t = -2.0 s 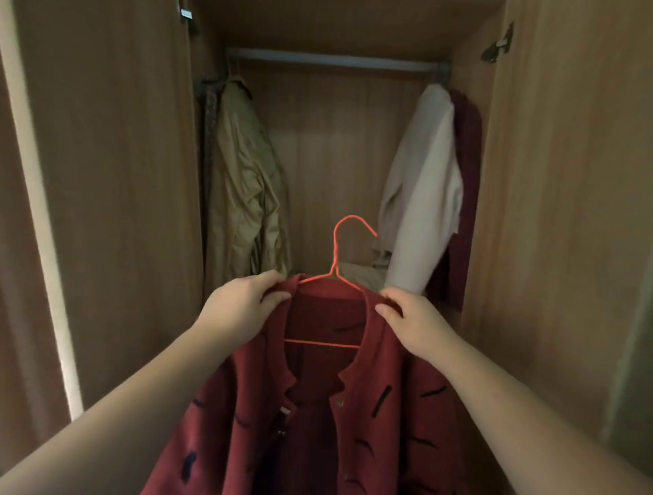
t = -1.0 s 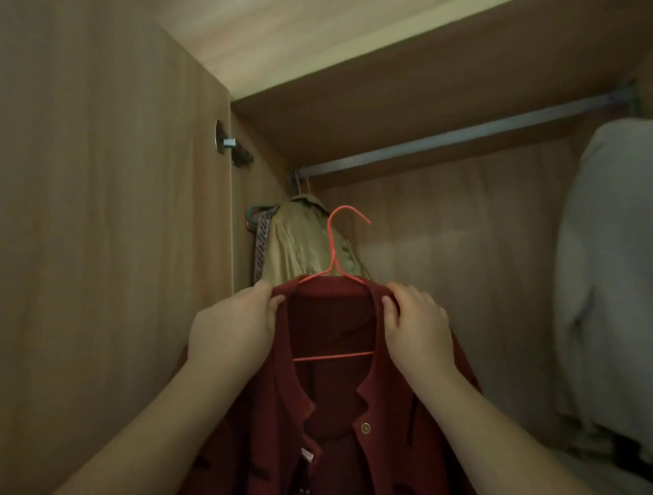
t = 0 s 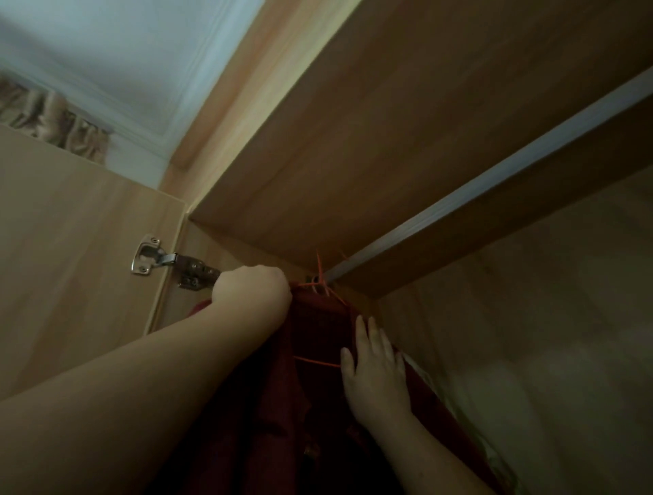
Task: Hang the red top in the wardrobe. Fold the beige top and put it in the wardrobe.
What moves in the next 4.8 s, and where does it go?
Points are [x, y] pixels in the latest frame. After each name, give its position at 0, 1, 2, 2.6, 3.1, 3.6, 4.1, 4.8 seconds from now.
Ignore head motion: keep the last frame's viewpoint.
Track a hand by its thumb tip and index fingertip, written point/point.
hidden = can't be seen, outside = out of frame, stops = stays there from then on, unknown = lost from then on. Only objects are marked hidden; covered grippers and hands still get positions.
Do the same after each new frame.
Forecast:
red patterned top on an orange hanger: [301, 418] outside hidden hidden hidden hidden hidden hidden
left hand: [282, 282]/[271, 297] [335, 463]/[350, 397] unknown
right hand: [346, 346]/[361, 314] [409, 452]/[418, 399] unknown

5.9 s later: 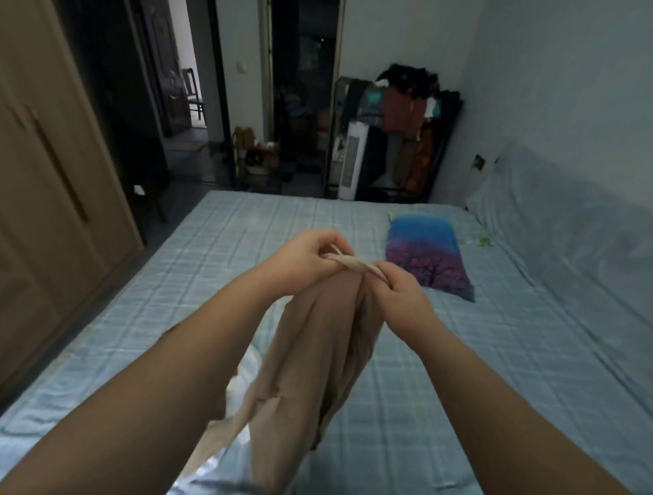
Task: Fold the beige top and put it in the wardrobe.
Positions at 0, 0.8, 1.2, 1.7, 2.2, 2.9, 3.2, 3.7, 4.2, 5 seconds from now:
beige long-sleeved top: [316, 357] [488, 307] [439, 317] [415, 351] [468, 407] [524, 452] [462, 378] [413, 379] [398, 383] [398, 391]
left hand: [349, 262]/[352, 258] [446, 231]/[454, 224] [444, 233]/[451, 228] [347, 268]/[368, 244] [349, 318]/[342, 318] [401, 308]/[379, 318] [388, 300]/[389, 304] [360, 310]/[357, 314] [356, 324]/[352, 322] [371, 336]/[363, 328]
right hand: [367, 272]/[363, 285] [493, 299]/[486, 288] [429, 299]/[424, 267] [441, 289]/[451, 288] [532, 330]/[563, 344] [600, 315]/[593, 321] [502, 311]/[507, 317] [434, 317]/[437, 322] [423, 332]/[423, 326] [412, 341]/[416, 331]

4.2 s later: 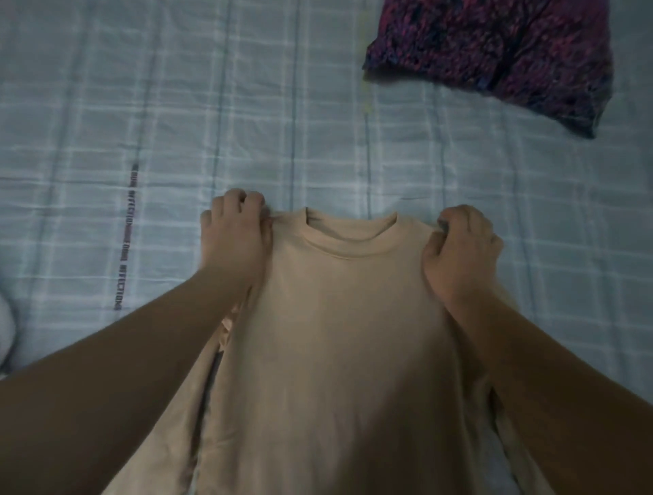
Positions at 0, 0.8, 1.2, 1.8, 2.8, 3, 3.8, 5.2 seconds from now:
beige long-sleeved top: [342, 378] [342, 387] [342, 387] [320, 419] [146, 454] [161, 454] [123, 478] [359, 421]
left hand: [265, 219]/[258, 210] [293, 260]/[283, 226] [105, 420]/[105, 380] outside outside outside outside [378, 360]/[384, 318]
right hand: [437, 241]/[442, 223] [403, 262]/[421, 230] [193, 357]/[178, 326] [127, 470]/[111, 423] outside/[25, 313] [18, 365]/[46, 318] outside [485, 317]/[486, 306]

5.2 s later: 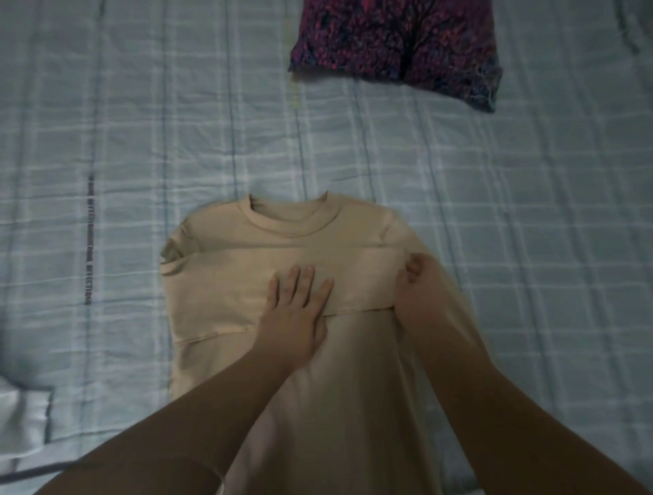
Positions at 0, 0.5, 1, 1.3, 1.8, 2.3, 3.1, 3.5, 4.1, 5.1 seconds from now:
beige long-sleeved top: [306, 367] [313, 375] [313, 372] [320, 378] [370, 360] [379, 350] [412, 352] [417, 354] [339, 357] [284, 367]
left hand: [322, 319]/[326, 283] [333, 315]/[330, 287] [465, 310]/[484, 303] [463, 312]/[469, 311] [507, 277]/[498, 274] [520, 309]/[525, 293] [591, 374]/[580, 340] [573, 325]/[568, 327] [334, 254]/[329, 273] [181, 292]/[156, 286]
right hand: [403, 268]/[407, 261] [391, 300]/[387, 280] [533, 426]/[530, 417] [542, 440]/[539, 447] [643, 349]/outside [636, 363]/[636, 363] outside [643, 361]/[629, 345] [393, 298]/[402, 262] [304, 307]/[309, 272]

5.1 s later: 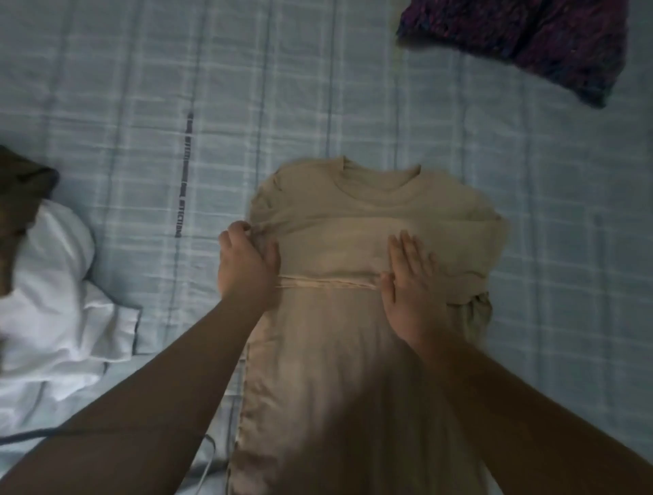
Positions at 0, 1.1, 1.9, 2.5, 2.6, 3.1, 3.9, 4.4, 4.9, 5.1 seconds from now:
beige long-sleeved top: [362, 327] [370, 323] [385, 264] [375, 234] stops
left hand: [272, 239]/[249, 230] [236, 473]/[241, 470] [255, 211]/[266, 213] [273, 145]/[271, 145] [283, 158]/[266, 140] [312, 263]/[309, 233] [318, 246]/[321, 213] [320, 210]/[315, 180] [465, 213]/[452, 210] [522, 209]/[493, 195]
right hand: [387, 274]/[395, 241] [500, 474]/[500, 475] [524, 244]/[511, 226] [487, 178]/[497, 180] [495, 180]/[508, 168] [445, 273]/[452, 243] [458, 253]/[460, 227] [440, 221]/[451, 191] [486, 291]/[495, 280] [477, 297]/[484, 293]

